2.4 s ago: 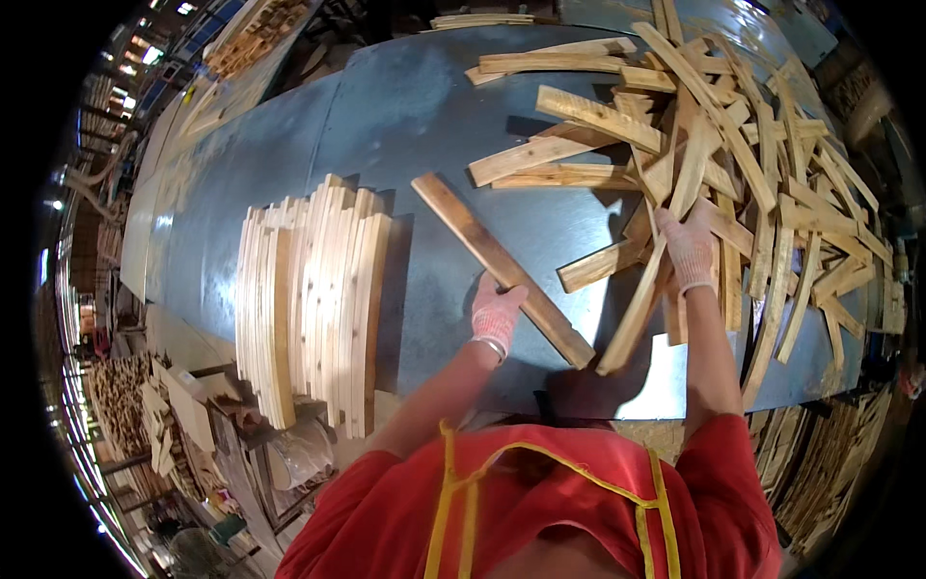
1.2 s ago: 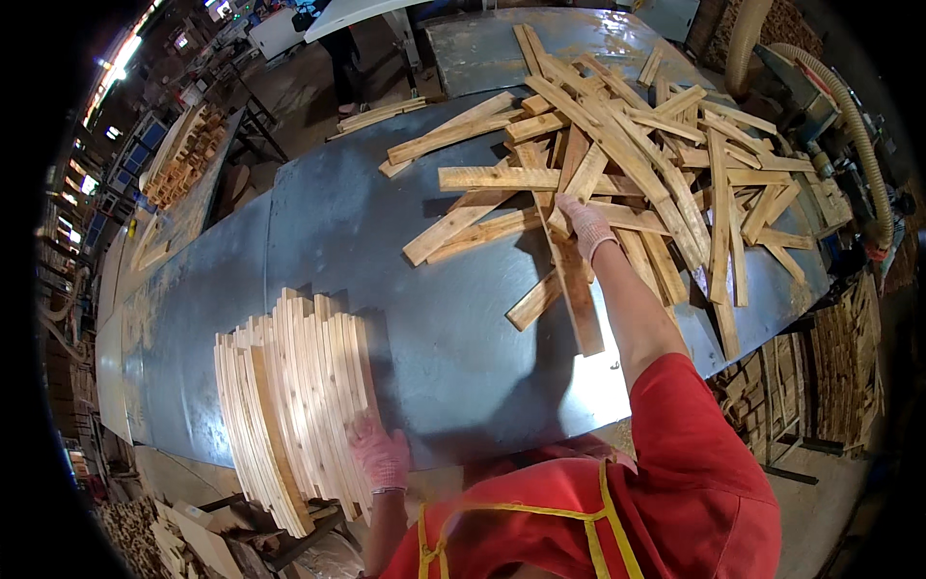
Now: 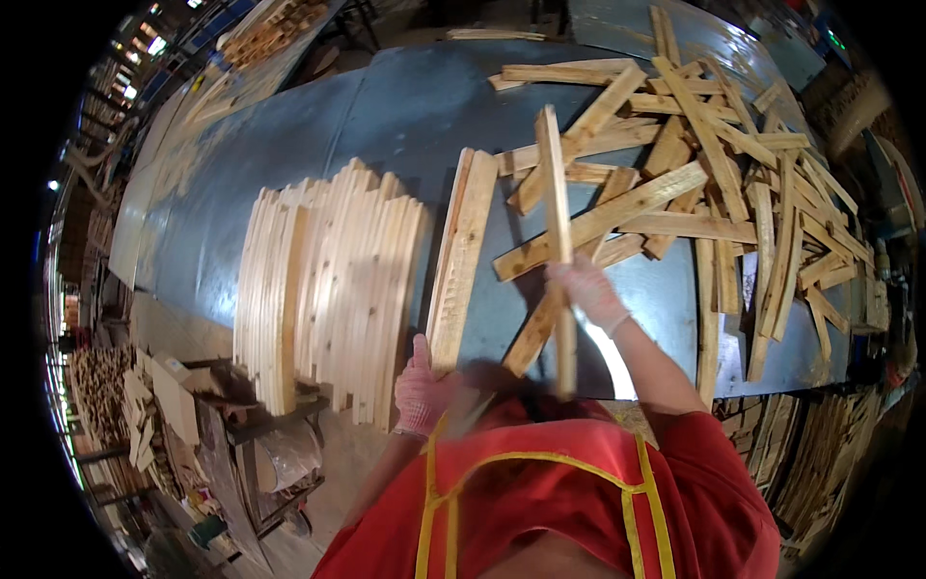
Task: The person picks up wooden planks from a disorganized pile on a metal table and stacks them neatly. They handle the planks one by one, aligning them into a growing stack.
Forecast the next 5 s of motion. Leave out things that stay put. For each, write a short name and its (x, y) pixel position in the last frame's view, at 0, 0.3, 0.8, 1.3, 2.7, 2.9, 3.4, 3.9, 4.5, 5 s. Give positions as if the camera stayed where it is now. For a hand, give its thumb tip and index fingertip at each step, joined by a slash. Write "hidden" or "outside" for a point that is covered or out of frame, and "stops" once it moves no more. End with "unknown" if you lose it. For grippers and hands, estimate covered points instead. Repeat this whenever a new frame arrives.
long wooden plank: (459, 261) (419, 289) (410, 294) (410, 294) hidden hidden hidden hidden hidden hidden
pale wooden plank: (557, 246) (432, 289) (430, 293) (430, 293) hidden hidden hidden hidden hidden hidden
yellowish wooden plank: (600, 220) (600, 220) (600, 220) (582, 259) (448, 281) (448, 281) hidden hidden hidden hidden
tan wooden plank: (564, 282) (564, 282) (564, 282) (581, 234) (433, 294) hidden hidden hidden hidden hidden
curved wooden plank: hidden hidden (756, 260) (672, 207) (468, 276) (469, 264) hidden hidden hidden hidden
pale wooden plank: (579, 138) (579, 138) (579, 138) (579, 138) (579, 138) (579, 138) (581, 134) (564, 208) (475, 290) hidden
golden curved wooden plank: hidden hidden hidden hidden (698, 212) (709, 213) (710, 264) (693, 261) (495, 294) (489, 302)
left hand: (456, 374)/(419, 338) (430, 384)/(401, 353) (497, 312)/(488, 270) (529, 362)/(515, 321) (463, 379)/(447, 343) (474, 368)/(455, 330) (537, 217)/(515, 178) (551, 301)/(551, 289) (495, 400)/(469, 365) (554, 365)/(545, 317)
right hand: (548, 269)/(552, 258) (422, 335)/(441, 341) (707, 231)/(723, 219) (720, 255)/(736, 235) (500, 296)/(509, 277) (651, 223)/(654, 165) (698, 280)/(712, 250) (686, 280)/(712, 246) (491, 321)/(490, 289) (587, 299)/(582, 273)

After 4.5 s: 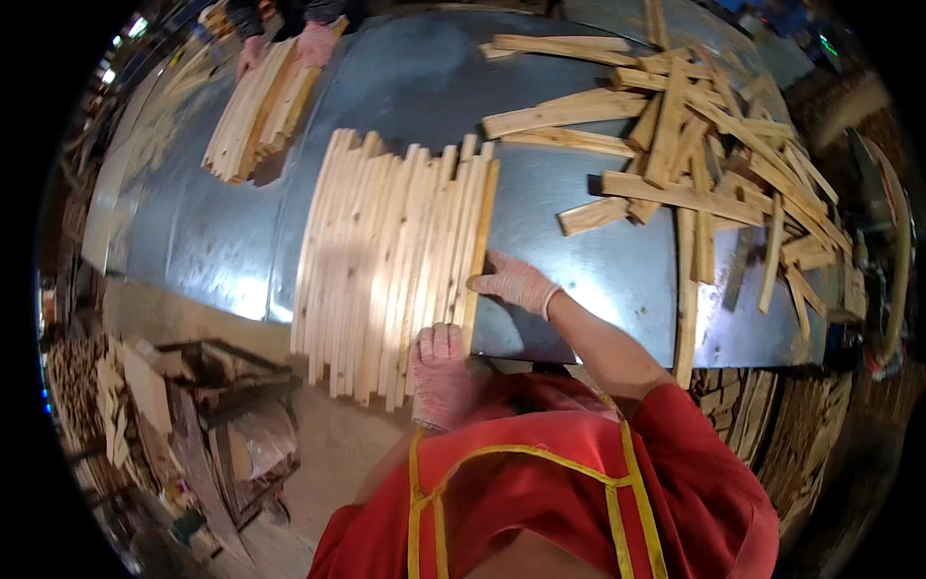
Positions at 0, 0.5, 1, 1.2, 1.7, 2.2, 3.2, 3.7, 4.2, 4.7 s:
golden curved wooden plank: (482, 253) (475, 262) (475, 262) (475, 262) (475, 262) (475, 262) (475, 262) (475, 262) (398, 295) (335, 294)
tan wooden plank: hidden (666, 229) (619, 237) (574, 230) (483, 260) (488, 261) hidden hidden hidden hidden
yellowish wooden plank: hidden (715, 216) (701, 217) (652, 263) (496, 262) (501, 262) hidden hidden hidden hidden
tan wooden plank: hidden (658, 168) (658, 168) (658, 168) (658, 168) (632, 207) (504, 270) (499, 293) hidden hidden
long curved wooden plank: (686, 289) (686, 289) (686, 289) (686, 289) (686, 289) (686, 289) (586, 288) (492, 335) (502, 319) (502, 319)
rough wooden plank: hidden hidden hidden hidden hidden hidden (668, 235) (668, 235) (668, 235) (628, 234)
left hand: (480, 367)/(454, 329) (542, 329)/(534, 277) (561, 325)/(547, 282) (540, 339)/(532, 309) (491, 356)/(472, 318) (564, 344)/(554, 299) (481, 388)/(467, 359) (465, 403)/(468, 401) (477, 348)/(473, 316) (343, 314)/(315, 295)
right hand: (477, 282)/(475, 251) (578, 261)/(574, 232) (704, 222)/(690, 235) (621, 304)/(616, 287) (508, 338)/(505, 318) (603, 273)/(591, 255) (576, 244)/(578, 230) (516, 305)/(526, 270) (526, 342)/(486, 314) (644, 248)/(636, 208)

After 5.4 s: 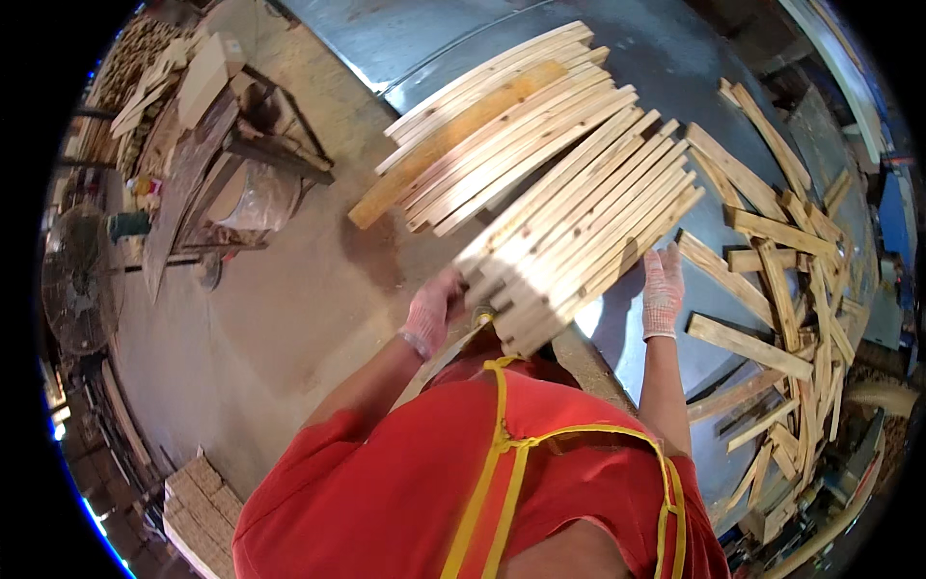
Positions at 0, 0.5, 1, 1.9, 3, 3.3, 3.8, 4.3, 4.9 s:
row of aligned wooden planks: (557, 210) (588, 232) (633, 223) (572, 214) (530, 154) (530, 154) (530, 154) (533, 151) (466, 84)
golden curved wooden plank: (456, 133) (456, 133) (456, 133) (456, 133) (456, 133) (456, 133) (456, 133) (471, 122) (438, 83)
rough wooden plank: (615, 268) (647, 280) hidden hidden hidden hidden hidden hidden hidden
short wooden plank: hidden hidden hidden hidden (661, 207) (592, 157) (889, 179) hidden hidden
left hand: (457, 279)/(462, 290) (572, 210)/(537, 189) (625, 216)/(595, 172) (517, 180)/(540, 162) (594, 282)/(588, 242) (545, 239)/(531, 188) (575, 264)/(570, 220) (471, 183)/(468, 142) (425, 108)/(403, 104)
right hand: (651, 252)/(670, 242) (648, 241)/(657, 244) (676, 240)/(676, 230) (604, 284)/(631, 263) (537, 331)/(546, 296) (539, 308)/(547, 294) (812, 212)/(811, 203) (587, 247)/(612, 231) (508, 155)/(518, 162)

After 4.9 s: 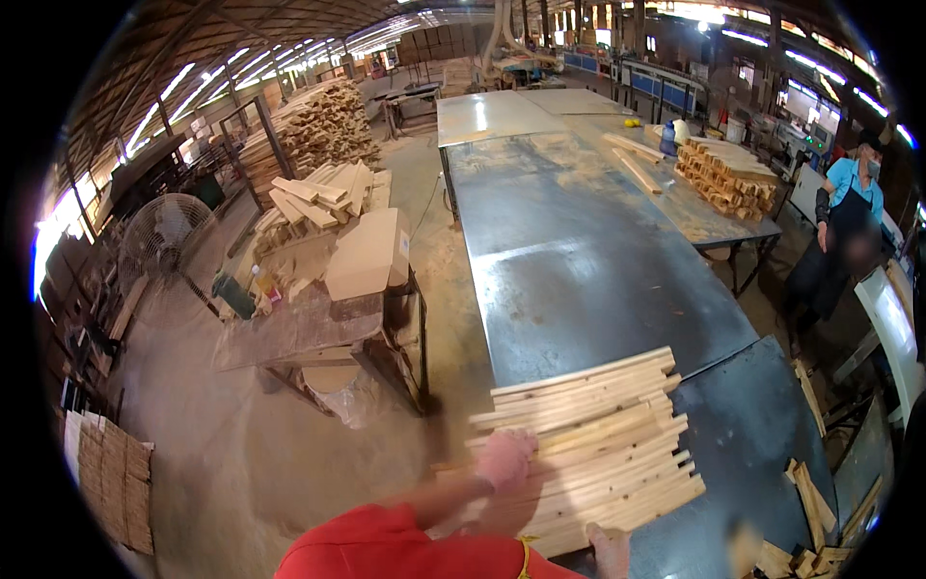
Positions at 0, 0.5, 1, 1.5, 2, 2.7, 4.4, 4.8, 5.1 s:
row of aligned wooden planks: (586, 452) (573, 385) (569, 410) stops
golden curved wooden plank: (564, 441) (573, 389) hidden hidden hidden hidden hidden hidden hidden
long wooden plank: outside outside outside (648, 555) (599, 462) hidden hidden hidden hidden
pale wooden plank: hidden hidden hidden hidden hidden hidden outside (628, 522) (625, 502)
left hand: (544, 461)/(527, 443) (521, 425)/(522, 396) (598, 569)/(622, 535) (607, 569)/(613, 556) (554, 493)/(577, 462) (544, 487)/(562, 459) (578, 573)/(583, 553) (530, 507)/(543, 487) (517, 502)/(545, 471)
right hand: (589, 527)/(593, 526) (627, 500)/(644, 492) outside outside outside outside outside/(602, 576) outside unknown

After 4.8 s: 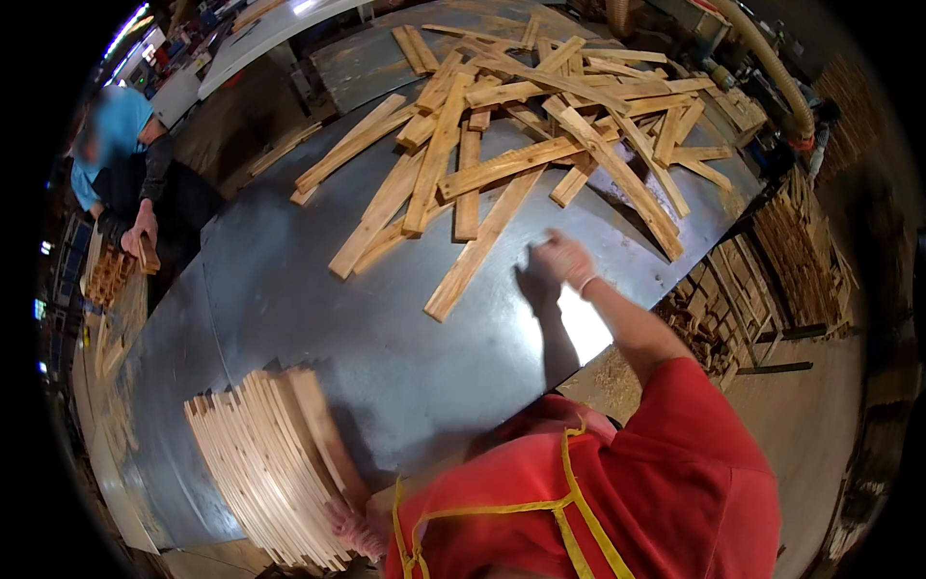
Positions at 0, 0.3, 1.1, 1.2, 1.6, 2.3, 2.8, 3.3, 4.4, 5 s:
pale wooden plank: (326, 434) (322, 425) (322, 435) (314, 438) (342, 435) (333, 474) hidden hidden hidden hidden
yellowish wooden plank: (618, 174) (604, 178) (543, 303) (505, 339) (443, 374) (444, 351) (466, 326) (469, 91) (494, 114) (494, 114)
long brown wooden plank: hidden hidden (330, 415) (330, 415) (330, 415) (330, 415) (338, 427) (317, 444) (317, 465) hidden
curved wooden plank: hidden hidden hidden hidden hidden (529, 296) (529, 296) (529, 296) (380, 345) (331, 440)
yellowish wooden plank: hidden hidden hidden hidden hidden hidden hidden hidden (593, 192) (565, 268)
left hand: (361, 499)/(337, 495) (366, 504)/(328, 490) (364, 472)/(355, 476) (354, 486)/(347, 487) (384, 476)/(376, 483) (406, 430)/(363, 424) (395, 447)/(385, 430) (375, 485)/(338, 469) (411, 414)/(376, 393) (411, 435)/(380, 413)
right hand: (535, 250)/(544, 239) (622, 194)/(639, 170) (539, 289)/(538, 274) (510, 327)/(506, 308) (452, 342)/(437, 307) (469, 374)/(468, 328) (477, 354)/(469, 340) (502, 99)/(506, 98) (451, 333)/(450, 309) (580, 245)/(585, 243)

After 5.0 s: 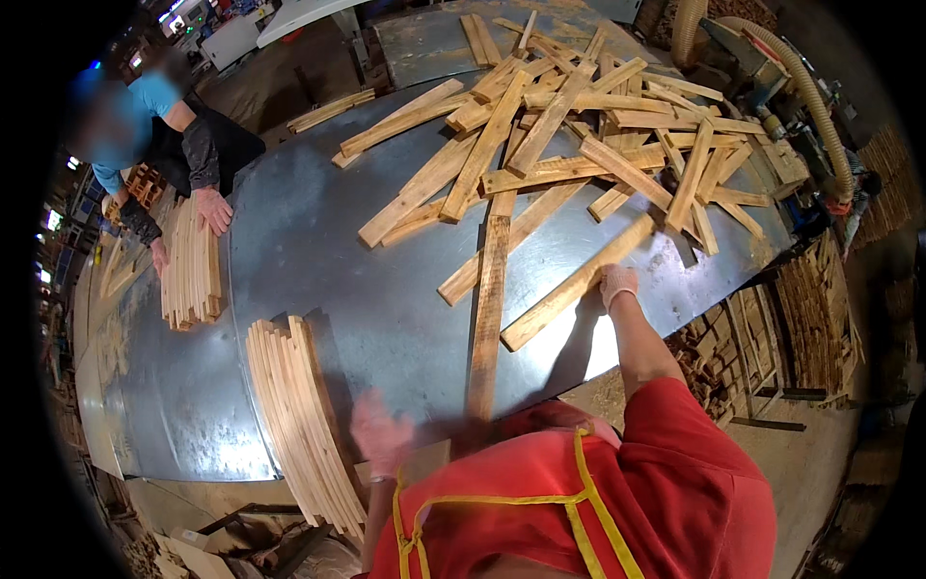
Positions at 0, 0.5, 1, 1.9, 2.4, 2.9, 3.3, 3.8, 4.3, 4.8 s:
rough brown wooden plank: (489, 311) (459, 317) (326, 408) (330, 404) hidden hidden hidden hidden hidden hidden
yellowish wooden plank: (579, 282) (553, 270) (496, 325) (494, 28) hidden hidden hidden hidden hidden hidden
tan wooden plank: hidden hidden hidden (533, 137) (485, 100) hidden hidden hidden hidden hidden
pair of wooden planks: hidden hidden hidden hidden (637, 176) (660, 190) (538, 234) (352, 361) (342, 420) (342, 420)
rough golden wooden plank: hidden hidden hidden (528, 177) (528, 177) (528, 177) (528, 177) (528, 177) (494, 193) (354, 320)
reddish wooden plank: hidden hidden hidden hidden hidden (602, 201) (571, 280) (571, 286) (571, 286) (544, 273)
left hand: (401, 421)/(374, 394) (473, 371)/(447, 340) (350, 458)/(322, 440) (469, 355)/(460, 341) (488, 375)/(470, 357) (509, 374)/(493, 351) (494, 373)/(473, 345) (391, 426)/(360, 413) (416, 409)/(384, 389) (398, 383)/(389, 378)
right hand: (596, 262)/(601, 261) (569, 269)/(556, 251) (505, 321)/(491, 314) (526, 103)/(528, 105) (496, 112)/(501, 103) (640, 182)/(664, 178) (556, 276)/(570, 230) (464, 307)/(469, 274) (539, 206)/(532, 187) (551, 290)/(554, 248)

